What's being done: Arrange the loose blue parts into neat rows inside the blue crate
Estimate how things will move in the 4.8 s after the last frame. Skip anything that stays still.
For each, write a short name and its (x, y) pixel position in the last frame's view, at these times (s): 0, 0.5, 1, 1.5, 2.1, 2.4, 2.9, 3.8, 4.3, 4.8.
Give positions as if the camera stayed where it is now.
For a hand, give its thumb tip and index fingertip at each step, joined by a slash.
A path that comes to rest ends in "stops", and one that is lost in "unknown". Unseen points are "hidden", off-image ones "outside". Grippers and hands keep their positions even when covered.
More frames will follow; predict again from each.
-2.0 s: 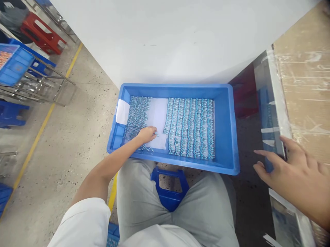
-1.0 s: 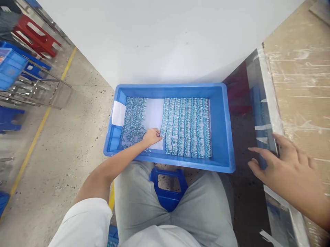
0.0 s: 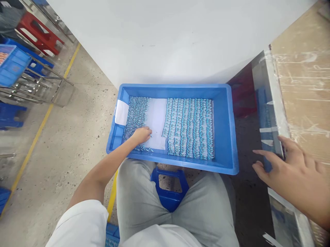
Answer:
small blue part: (151, 134) (156, 138) (161, 138) (162, 138) (163, 138) (163, 138) hidden hidden hidden hidden
small blue part: hidden hidden hidden hidden hidden (150, 148) (160, 142) (163, 140) stops
left hand: (149, 136)/(150, 135) (156, 141)/(156, 137) (161, 141)/(160, 138) (162, 142)/(162, 135) (144, 134)/(147, 131) (147, 151)/(150, 149) (158, 145)/(159, 142) (153, 132)/(153, 129) (147, 128)/(150, 129) (150, 130)/(149, 128)

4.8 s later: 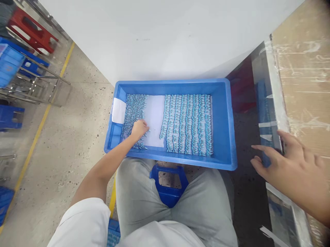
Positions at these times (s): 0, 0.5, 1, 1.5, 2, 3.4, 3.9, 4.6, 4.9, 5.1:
small blue part: (148, 129) (150, 135) (155, 136) (155, 137) (157, 140) (161, 140) (162, 141) (162, 141) hidden hidden
small blue part: hidden hidden hidden hidden hidden hidden (145, 130) (153, 140) (158, 142) (159, 142)
left hand: (148, 128)/(147, 126) (148, 137)/(151, 136) (154, 139)/(156, 136) (153, 139)/(156, 137) (155, 140)/(156, 138) (162, 142)/(158, 133) (142, 130)/(145, 130) (151, 140)/(153, 138) (156, 142)/(156, 140) (158, 143)/(157, 141)

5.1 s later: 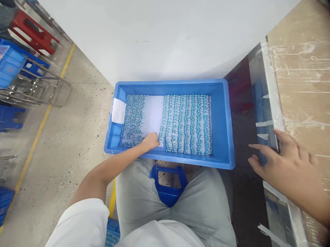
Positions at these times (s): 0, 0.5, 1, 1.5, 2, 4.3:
small blue part: hidden hidden hidden (145, 138) (155, 143) hidden
left hand: (158, 143)/(157, 141) (160, 142)/(157, 135) (141, 140)/(145, 138) (142, 139)/(144, 140) (153, 145)/(154, 143) (66, 155)/(72, 154)
right hand: (252, 156)/(255, 147) (252, 154)/(255, 147) (252, 154)/(255, 146) (253, 154)/(256, 147) (252, 154)/(255, 146) (141, 139)/(145, 137)

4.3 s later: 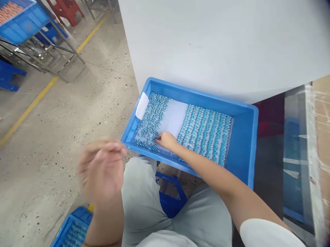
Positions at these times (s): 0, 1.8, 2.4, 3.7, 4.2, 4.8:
small blue part: (157, 139) (183, 150) (182, 150) (179, 153) (175, 153) hidden
small blue part: hidden (164, 151) (172, 154) (172, 151) (174, 151) hidden
left hand: (114, 143)/(119, 143) (162, 151)/(163, 147) (171, 156)/(171, 153) (169, 154)/(171, 149) (170, 152)/(173, 147) (154, 140)/(155, 138)
right hand: (155, 140)/(160, 139) (183, 153)/(188, 153) (184, 150)/(184, 152) (180, 154)/(184, 153) (175, 156)/(179, 153) (192, 171)/(189, 168)

